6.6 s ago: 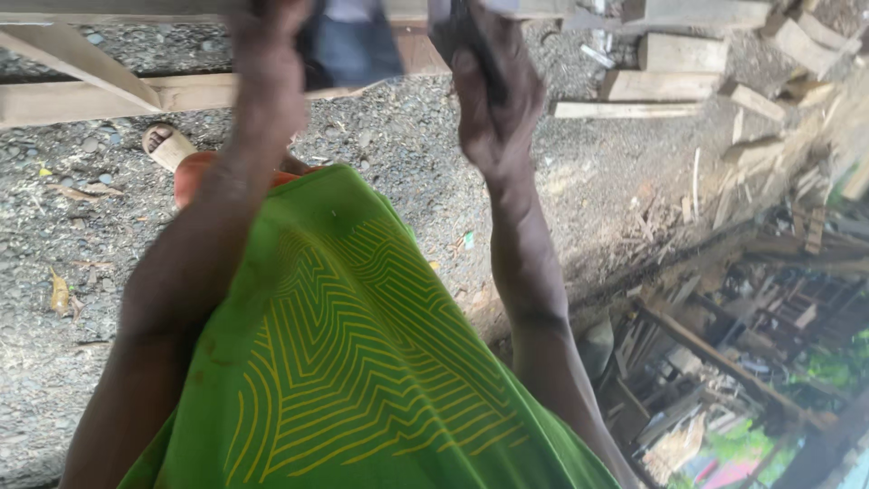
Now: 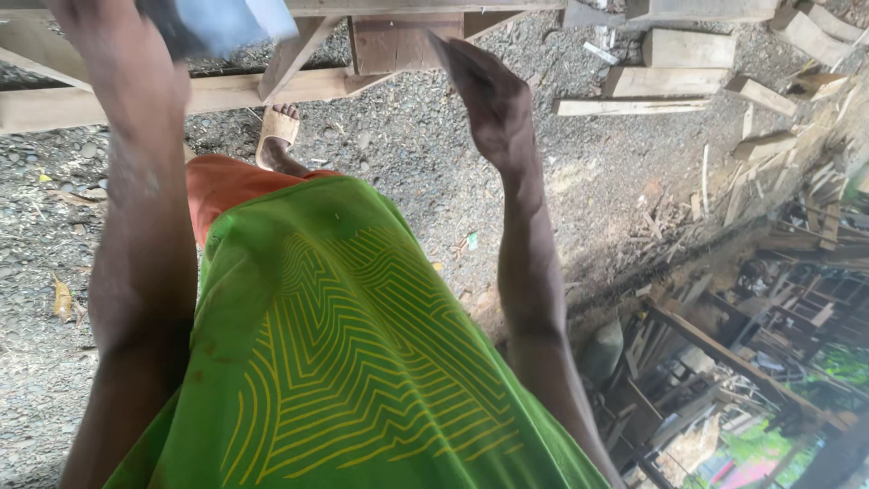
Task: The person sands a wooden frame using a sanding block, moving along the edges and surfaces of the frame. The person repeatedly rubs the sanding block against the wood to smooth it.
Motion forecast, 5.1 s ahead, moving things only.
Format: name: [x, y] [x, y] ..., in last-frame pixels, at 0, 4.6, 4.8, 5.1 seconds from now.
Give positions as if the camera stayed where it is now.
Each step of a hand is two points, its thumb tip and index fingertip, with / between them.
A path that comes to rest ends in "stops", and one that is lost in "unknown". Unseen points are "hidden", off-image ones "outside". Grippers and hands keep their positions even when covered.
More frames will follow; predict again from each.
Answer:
light metal scraper plate with putty: [217, 20] outside outside outside
dark flat putty scraper: [459, 62] outside outside outside
left hand: [137, 3]/outside outside unknown
right hand: [463, 71]/[451, 51] outside outside outside

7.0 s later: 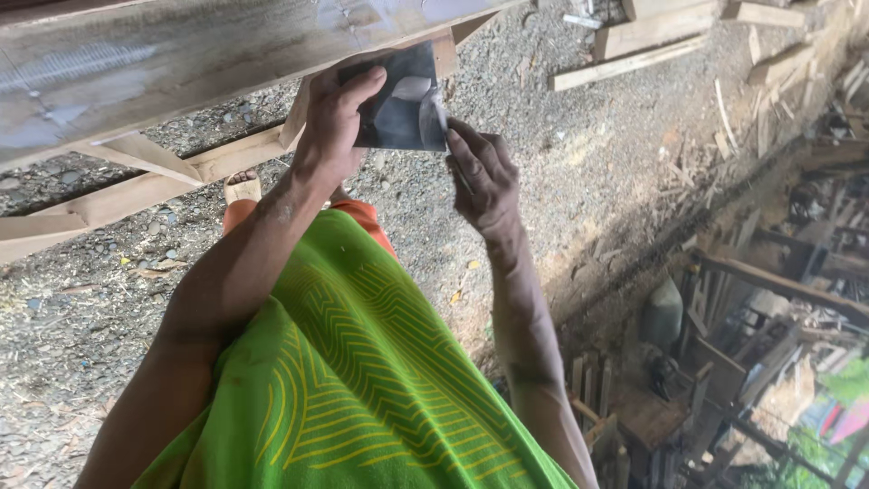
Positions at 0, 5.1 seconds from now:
dark flat putty scraper: [451, 143] outside
right hand: [448, 146]/[445, 129] outside

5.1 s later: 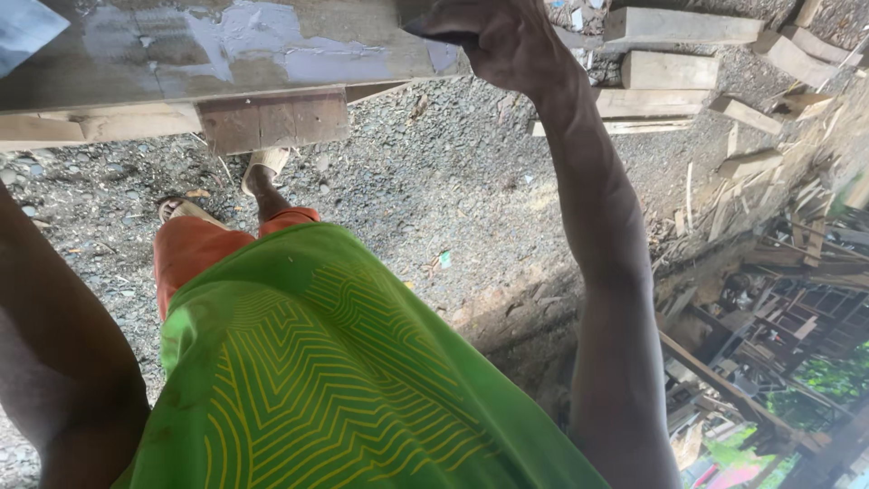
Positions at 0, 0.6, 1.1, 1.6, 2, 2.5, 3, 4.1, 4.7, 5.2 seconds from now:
light metal scraper plate with putty: hidden hidden [154, 67] outside outside outside hidden hidden hidden hidden
dark flat putty scraper: [432, 24] [473, 138] [424, 148] outside outside hidden hidden hidden hidden hidden
right hand: [450, 21]/[429, 24] [466, 125]/[444, 129] [440, 178]/[452, 114] outside outside unknown

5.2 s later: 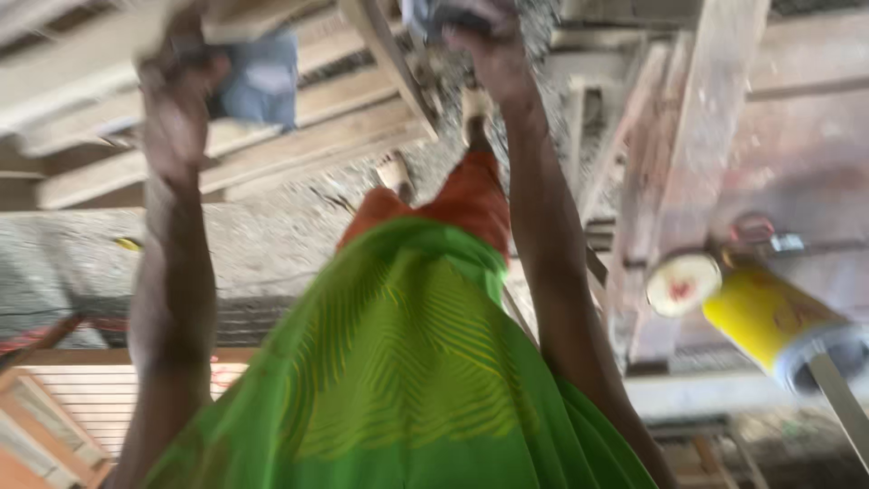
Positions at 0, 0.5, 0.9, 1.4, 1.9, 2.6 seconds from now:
light metal scraper plate with putty: [251, 79] [279, 86] [278, 96] [273, 108] [264, 124] [239, 159]
dark flat putty scraper: [445, 16] outside [365, 2] outside [443, 80] [393, 54]
left hand: [204, 58]/[220, 56] [262, 75]/[270, 69] [262, 87]/[265, 91] [251, 97]/[252, 113] [228, 116]/[230, 109] [185, 144]/[173, 113]
right hand: [446, 27]/[447, 1] [374, 3]/outside [374, 33]/[365, 3] [353, 26]/outside [444, 88]/[435, 70] [391, 75]/[386, 52]

